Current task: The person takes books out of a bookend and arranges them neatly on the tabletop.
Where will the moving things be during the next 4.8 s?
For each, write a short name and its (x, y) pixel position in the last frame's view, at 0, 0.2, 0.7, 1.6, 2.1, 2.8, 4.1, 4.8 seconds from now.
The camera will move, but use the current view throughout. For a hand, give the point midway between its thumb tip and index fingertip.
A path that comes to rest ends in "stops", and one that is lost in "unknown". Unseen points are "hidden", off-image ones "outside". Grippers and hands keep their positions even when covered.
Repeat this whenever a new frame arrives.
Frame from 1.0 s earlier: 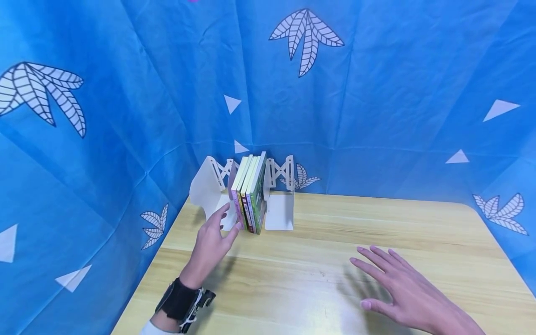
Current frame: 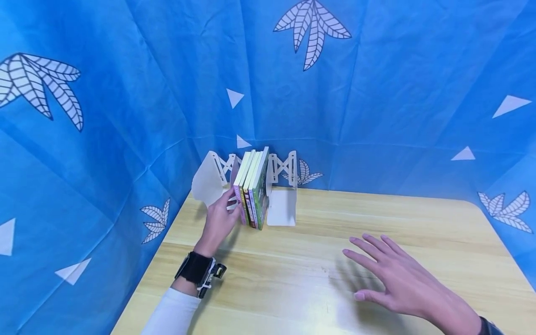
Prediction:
pink and white book: (240, 184) (239, 183) (238, 183) (232, 194) (225, 209) (224, 223) (268, 245) (292, 257)
left hand: (232, 197) (233, 196) (233, 197) (224, 206) (210, 217) (206, 233) (250, 252) (273, 261)
right hand: (343, 275) (342, 275) (343, 277) (339, 270) (338, 263) (337, 257) (329, 261) (326, 260)

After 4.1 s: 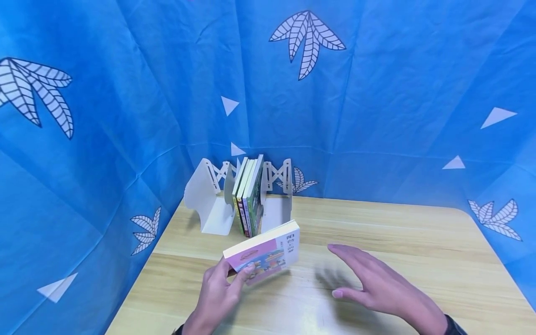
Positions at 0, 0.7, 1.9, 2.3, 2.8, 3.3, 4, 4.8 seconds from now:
pink and white book: (264, 255) (288, 267) (304, 275) (305, 275) (304, 273) (318, 251) (334, 224) (330, 214)
left hand: (245, 262) (268, 271) (282, 279) (283, 278) (279, 270) (264, 255) (244, 238) (233, 218)
right hand: (326, 270) (322, 269) (316, 279) (317, 278) (323, 275) (333, 260) (343, 233) (338, 219)

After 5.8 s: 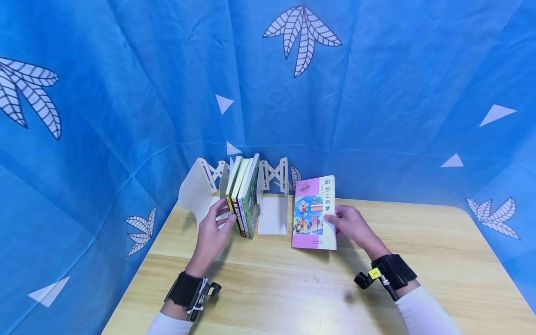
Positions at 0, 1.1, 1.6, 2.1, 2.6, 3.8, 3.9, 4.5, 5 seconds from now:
pink and white book: (315, 213) (309, 219) stops
green and yellow book: (232, 194) (232, 193) (232, 192) (232, 192) (232, 190) (232, 189) (232, 189) (229, 194) (223, 205)
left hand: (223, 208) (224, 207) (224, 207) (224, 206) (227, 205) (228, 206) (227, 207) (223, 210) (215, 216)
right hand: (321, 215) (317, 225) (317, 231) (319, 232) (323, 233) (328, 253) stops

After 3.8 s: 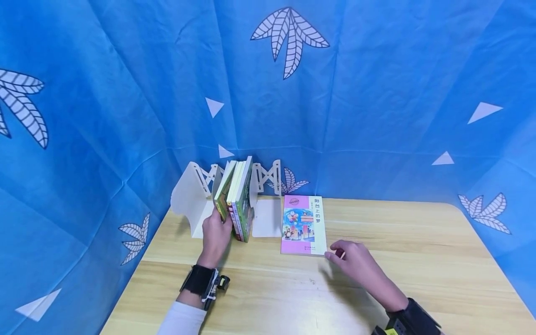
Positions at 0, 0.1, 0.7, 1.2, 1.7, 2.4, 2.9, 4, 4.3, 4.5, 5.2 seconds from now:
green and yellow book: (224, 193) (225, 193) (221, 197) (215, 208) (213, 218) (210, 234) (224, 246) (281, 277) (284, 279) (285, 279) (286, 271)
left hand: (222, 209) (221, 210) (216, 214) (209, 220) (204, 229) (196, 246) (214, 258) (268, 280) (270, 279) (269, 278) (253, 260)
right hand: (323, 254) (323, 255) (324, 258) (322, 258) (319, 258) (318, 260) (311, 262) (296, 278) (301, 278) (301, 280) (300, 274)

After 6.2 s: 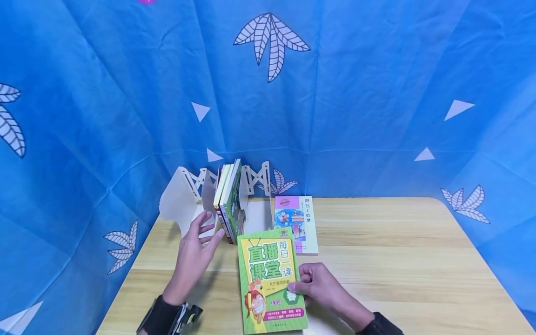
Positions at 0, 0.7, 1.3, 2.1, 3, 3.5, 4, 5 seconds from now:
green and yellow book: (272, 281) (277, 295) (279, 301) stops
left hand: (208, 221) (210, 212) (213, 210) (215, 211) stops
right hand: (283, 286) (289, 303) (293, 315) (293, 316) (293, 319) (299, 309) (301, 303) (302, 305)

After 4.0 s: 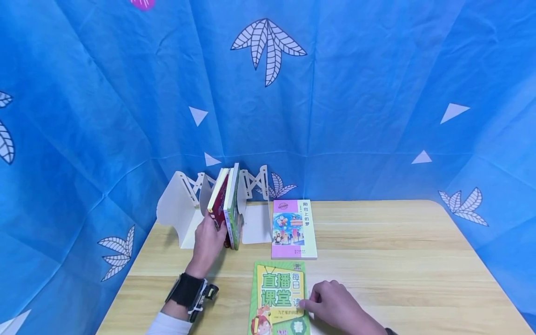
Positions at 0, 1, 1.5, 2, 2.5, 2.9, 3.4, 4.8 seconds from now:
dark red book: (219, 206) (218, 207) (217, 210) (217, 212) (216, 216) (216, 218) (215, 222) (211, 241)
left hand: (214, 216) (214, 218) (213, 222) (212, 223) (211, 227) (210, 229) (208, 232) (200, 250)
right hand: (300, 308) (301, 310) (301, 312) (299, 304) (292, 297) (289, 300) (286, 298) (284, 293)

